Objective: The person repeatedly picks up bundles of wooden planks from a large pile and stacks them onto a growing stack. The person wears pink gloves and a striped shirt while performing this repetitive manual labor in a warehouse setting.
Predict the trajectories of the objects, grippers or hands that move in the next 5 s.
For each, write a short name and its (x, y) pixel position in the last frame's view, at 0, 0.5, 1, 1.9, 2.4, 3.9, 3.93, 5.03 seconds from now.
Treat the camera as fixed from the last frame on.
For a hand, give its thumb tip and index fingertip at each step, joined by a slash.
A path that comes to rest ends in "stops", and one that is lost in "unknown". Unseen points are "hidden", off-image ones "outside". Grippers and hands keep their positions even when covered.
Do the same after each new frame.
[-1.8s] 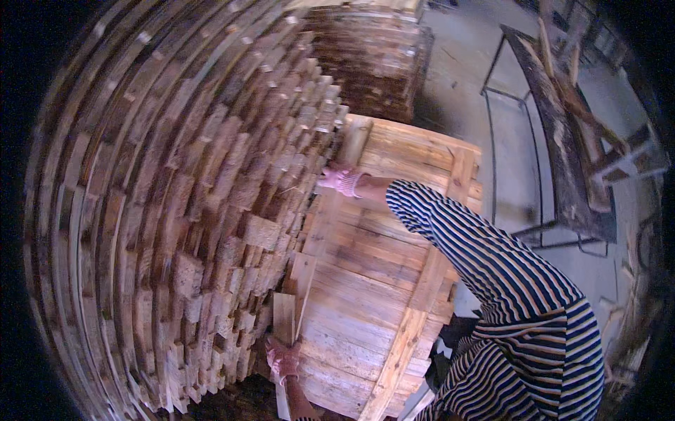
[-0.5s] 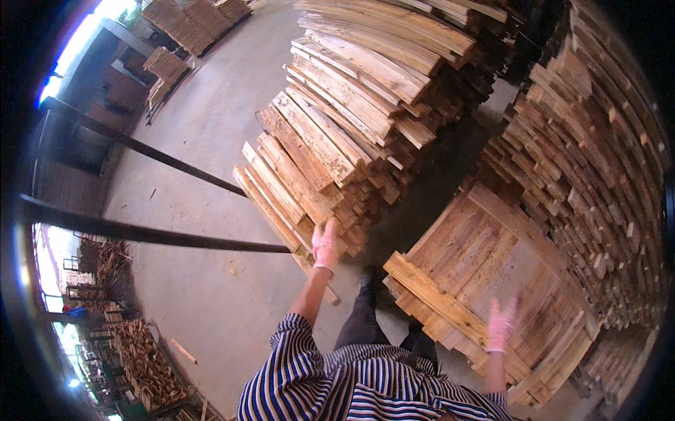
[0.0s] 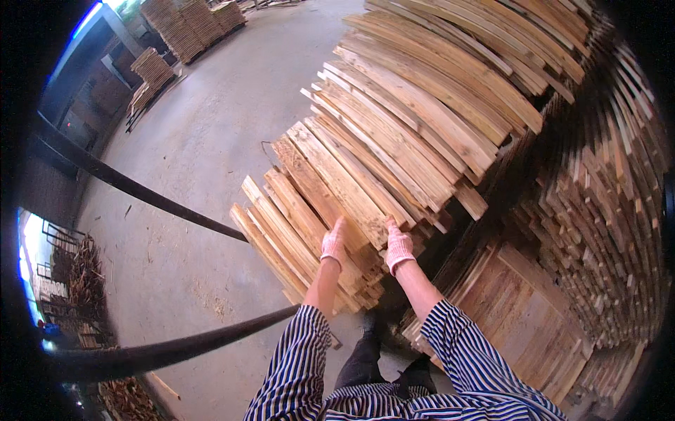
bundle of wooden planks: (335, 187) (313, 193) (372, 289) (586, 282) (528, 336) (526, 327) (526, 327) (495, 302)
left hand: (340, 217)/(338, 226) (310, 230)/(319, 229) (353, 281)/(364, 275) (538, 314)/(542, 275) (507, 330)/(501, 303) (451, 312)/(441, 273) (458, 311)/(451, 271) (482, 274)/(478, 250)
right hand: (385, 217)/(400, 229) (351, 232)/(355, 235) (406, 336)/(416, 307) (524, 320)/(549, 283) (542, 359)/(561, 357) (567, 284)/(569, 278) (574, 303)/(577, 299) (488, 317)/(512, 304)

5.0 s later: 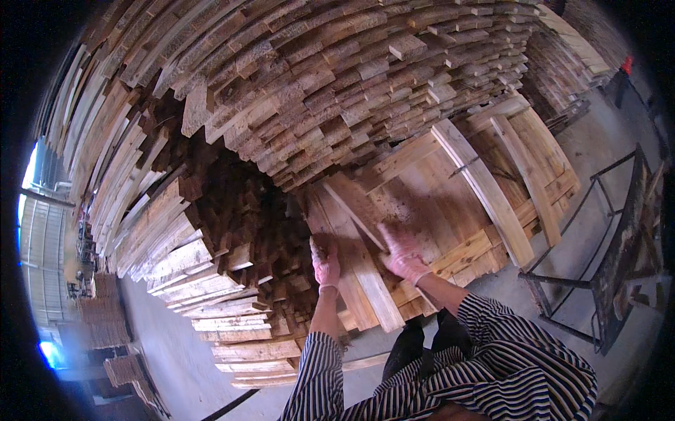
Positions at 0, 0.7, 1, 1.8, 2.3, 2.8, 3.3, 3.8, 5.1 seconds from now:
bundle of wooden planks: (356, 253) (363, 248) (364, 250) (392, 237) (385, 243) (381, 235) (375, 245) (370, 236) (370, 236)
wooden plank: (529, 177) (529, 177) (529, 177) (529, 177) (529, 177) (529, 177) (475, 180) (434, 215) (433, 216)
bundle of wooden planks: hidden hidden hidden hidden hidden hidden (219, 316) (219, 316) (280, 319)
left hand: (333, 246)/(314, 237) (332, 247)/(313, 236) (329, 247)/(312, 235) (341, 232)/(320, 218) (350, 199)/(347, 193) (302, 291)/(302, 293) (345, 271)/(337, 276) (292, 281)/(279, 301) (270, 310)/(280, 294)
right hand: (378, 257)/(378, 225) (452, 197)/(458, 172) (397, 222)/(403, 195) (407, 220)/(412, 193) (427, 214)/(426, 189) (433, 202)/(436, 179) (464, 180)/(469, 153) (412, 209)/(417, 181) (305, 337)/(303, 295)

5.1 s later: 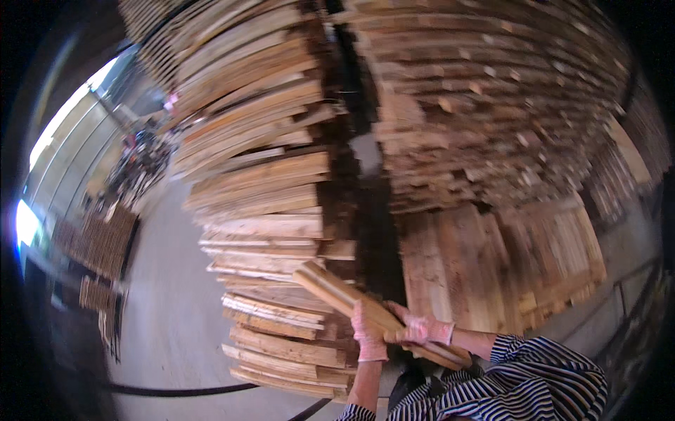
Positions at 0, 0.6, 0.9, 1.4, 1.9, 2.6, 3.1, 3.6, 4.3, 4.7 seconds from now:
bundle of wooden planks: (374, 314) (464, 303) (481, 295) (518, 261) stops
bundle of wooden planks: hidden hidden hidden hidden (296, 319) (278, 317) (342, 343) (447, 241) (532, 279) (548, 266)
left hand: (353, 307)/(362, 298) (441, 271)/(442, 270) (463, 266)/(468, 267) (511, 341)/(518, 307) (501, 321)/(491, 286) (315, 322)/(311, 331) (328, 345)/(342, 338) (436, 274)/(436, 265) (497, 253)/(500, 258) (508, 247)/(513, 251)
right hand: (387, 338)/(387, 304) (507, 266)/(517, 252) (493, 286)/(499, 265) (517, 258)/(525, 245) (520, 260)/(529, 248) (420, 306)/(420, 278) (366, 336)/(361, 341) (448, 294)/(452, 238) (538, 263)/(545, 250) (528, 273)/(526, 261)

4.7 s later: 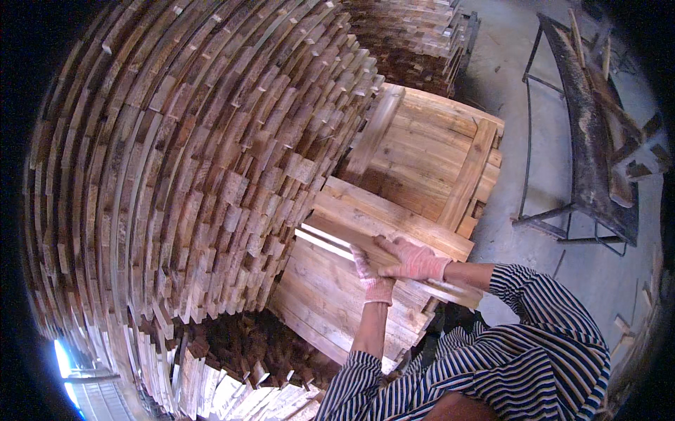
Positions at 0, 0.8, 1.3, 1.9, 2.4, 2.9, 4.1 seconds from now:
bundle of wooden planks: (385, 263) (400, 198) (408, 201) (421, 187) stops
bundle of wooden planks: hidden hidden (312, 420) (312, 420) outside outside (272, 317)
left hand: (351, 248)/(366, 235) (432, 235)/(395, 215) (376, 285)/(341, 284) (342, 397)/(356, 400) outside (346, 420)/outside (306, 330)/(272, 315)
right hand: (381, 270)/(380, 242) (418, 183)/(415, 161) (421, 178)/(413, 160) (347, 374)/(324, 369) (322, 397)/(308, 401) (332, 420)/(317, 407) (323, 339)/(306, 310)

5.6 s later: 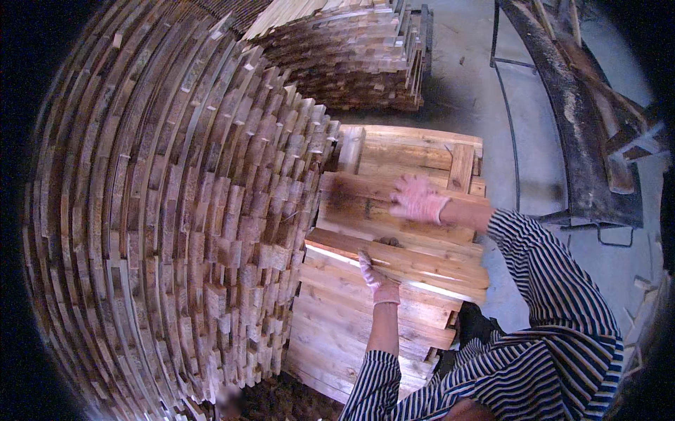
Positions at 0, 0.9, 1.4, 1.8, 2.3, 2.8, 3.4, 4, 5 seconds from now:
bundle of wooden planks: (395, 265) (370, 220) (404, 189) (402, 164) (408, 182) stops
left hand: (360, 254)/(372, 240) (370, 214)/(379, 202) (440, 252)/(395, 223) (367, 315)/(330, 319) outside outside outside/(394, 420) outside outside
right hand: (393, 219)/(387, 197) (398, 236)/(387, 210) (394, 169)/(387, 159) (412, 138)/(403, 125) (367, 334)/(345, 322) outside outside outside outside

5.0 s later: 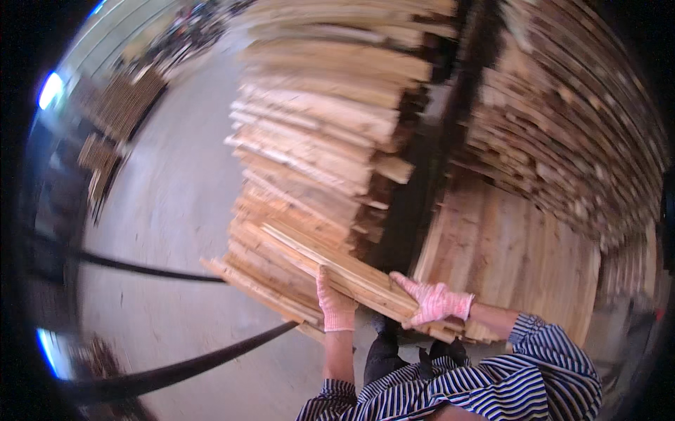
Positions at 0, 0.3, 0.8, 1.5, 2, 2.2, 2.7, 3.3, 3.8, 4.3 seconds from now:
bundle of wooden planks: (348, 276) (479, 200) (550, 281) (538, 282) (545, 253) (550, 243) (513, 224) (500, 214) (507, 210) (507, 210)
bundle of wooden planks: hidden hidden hidden hidden hidden hidden (280, 303) (280, 303) (242, 288) (323, 301)
left hand: (321, 261)/(333, 249) (500, 248)/(487, 214) (561, 248)/(559, 257) (547, 253)/(539, 253) (551, 247)/(538, 257) (530, 254)/(515, 238) (510, 231)/(509, 205) (414, 244)/(381, 240) (277, 296)/(263, 309) (341, 295)/(342, 297)
right hand: (404, 319)/(398, 264) (484, 267)/(500, 215) (561, 291)/(564, 282) (587, 283)/(590, 279) (571, 286)/(574, 266) (579, 278)/(584, 254) (569, 252)/(565, 228) (570, 259)/(574, 236) (484, 286)/(484, 255) (365, 300)/(361, 305)

